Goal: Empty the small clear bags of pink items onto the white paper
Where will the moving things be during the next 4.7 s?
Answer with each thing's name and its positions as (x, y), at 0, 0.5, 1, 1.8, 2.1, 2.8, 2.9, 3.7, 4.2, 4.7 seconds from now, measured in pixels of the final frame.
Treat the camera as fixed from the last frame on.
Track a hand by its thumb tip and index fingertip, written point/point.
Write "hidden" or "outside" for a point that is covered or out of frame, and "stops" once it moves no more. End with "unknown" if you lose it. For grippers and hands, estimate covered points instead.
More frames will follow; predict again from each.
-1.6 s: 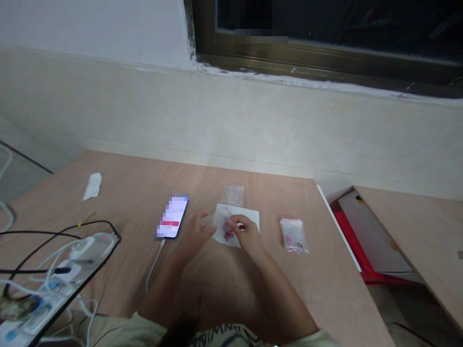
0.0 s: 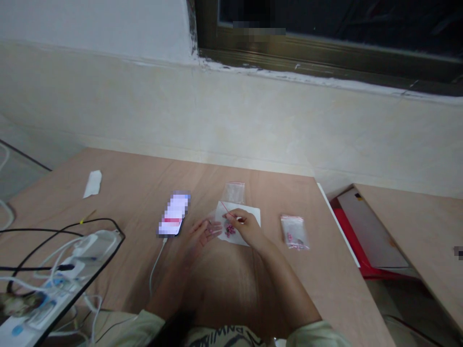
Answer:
small clear zip bag: (214, 224) (206, 221) (209, 215) (218, 230) (218, 224) (209, 224) (208, 225) (214, 219) (217, 227) (211, 219)
left hand: (210, 222)/(213, 220) (194, 221)/(199, 221) (199, 213)/(204, 213) unknown
right hand: (228, 214)/(226, 219) (230, 220)/(229, 215) (230, 220)/(230, 220) (231, 218)/(227, 228) (235, 208)/(228, 212) (231, 221)/(229, 221) (232, 220)/(230, 219) (227, 211)/(225, 213) (237, 210)/(230, 216) (232, 222)/(230, 217)

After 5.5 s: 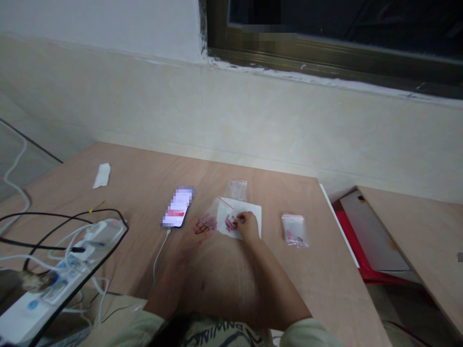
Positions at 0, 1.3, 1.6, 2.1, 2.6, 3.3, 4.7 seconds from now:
small clear zip bag: (212, 218) (215, 222) (213, 221) (211, 214) (218, 222) (217, 216) (225, 220)
left hand: (213, 230)/(210, 215) (211, 224)/(211, 221) (206, 222)/(205, 220) (208, 215)/(207, 210) (211, 223)/(211, 219) (214, 217)/(213, 213) (222, 212)/(221, 212)
right hand: (237, 218)/(236, 218) (231, 218)/(227, 221) (236, 216)/(235, 213) (234, 217)/(233, 217) (232, 211)/(233, 214) (230, 209)/(226, 212) (234, 213)/(234, 215)

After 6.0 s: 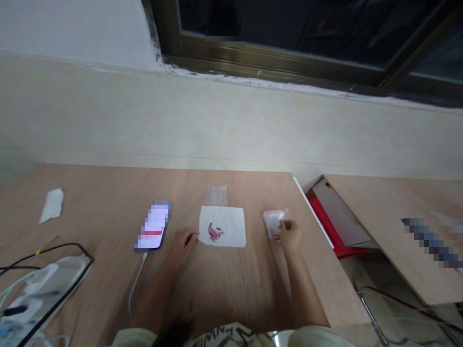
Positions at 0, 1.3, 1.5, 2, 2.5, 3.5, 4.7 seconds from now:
small clear zip bag: (217, 196) (220, 194) (213, 219) (211, 238) (199, 240) (193, 246) (195, 242)
left hand: (196, 235)/(199, 236) (192, 228)/(197, 228) (198, 223)/(202, 222) (198, 243)/(199, 247) (191, 239)/(189, 248) (195, 256)/(193, 237) (198, 250)/(196, 233)

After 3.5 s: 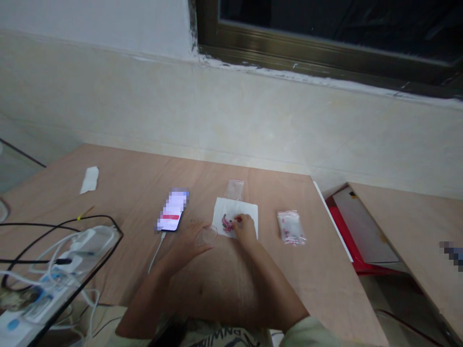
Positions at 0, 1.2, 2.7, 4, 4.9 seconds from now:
small clear zip bag: (208, 234) (209, 230) (213, 228) stops
left hand: (210, 244)/(208, 226) (212, 238)/(211, 223) (215, 237)/(214, 221) (215, 236)/(213, 220) (218, 235)/(217, 219)
right hand: (234, 223)/(233, 221) (236, 227)/(234, 225) (233, 225)/(230, 225) (228, 230)/(229, 228) (222, 224)/(221, 225)

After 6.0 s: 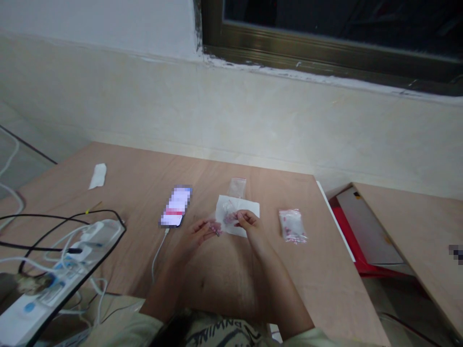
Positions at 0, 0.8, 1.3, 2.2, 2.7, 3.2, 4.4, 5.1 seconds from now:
small clear zip bag: (220, 221) (212, 210) (219, 219) (223, 221) (228, 228) (232, 225) (291, 221) (292, 225)
left hand: (211, 223)/(216, 223) (204, 214)/(206, 213) (209, 222)/(212, 222) (215, 222)/(217, 215) (219, 226)/(220, 228) (225, 222)/(226, 225) (215, 230)/(217, 229) (210, 229)/(212, 233)
right hand: (238, 214)/(235, 217) (234, 220)/(231, 219) (238, 209)/(237, 209) (234, 215)/(228, 215) (236, 227)/(238, 231) (232, 220)/(231, 225) (298, 219)/(303, 217) (237, 193)/(233, 194)

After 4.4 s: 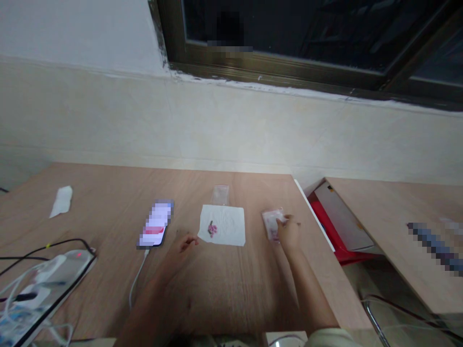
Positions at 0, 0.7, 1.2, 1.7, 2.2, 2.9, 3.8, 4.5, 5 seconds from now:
small clear zip bag: (221, 195) (218, 194) (214, 208) (211, 240) (204, 251) (195, 247) (191, 239) stops
left hand: (198, 243)/(201, 242) (194, 243)/(196, 248) (189, 231)/(195, 229) (203, 248)/(200, 255) (204, 247)/(205, 256) (188, 253)/(201, 235) (198, 244)/(197, 229) stops
right hand: (280, 219)/(284, 217) (221, 201)/(217, 203) (229, 201)/(224, 205) (219, 239)/(223, 240) (206, 244)/(211, 252) (207, 254)/(208, 263) (215, 234)/(216, 234) (208, 233)/(208, 232) (213, 235)/(211, 235)

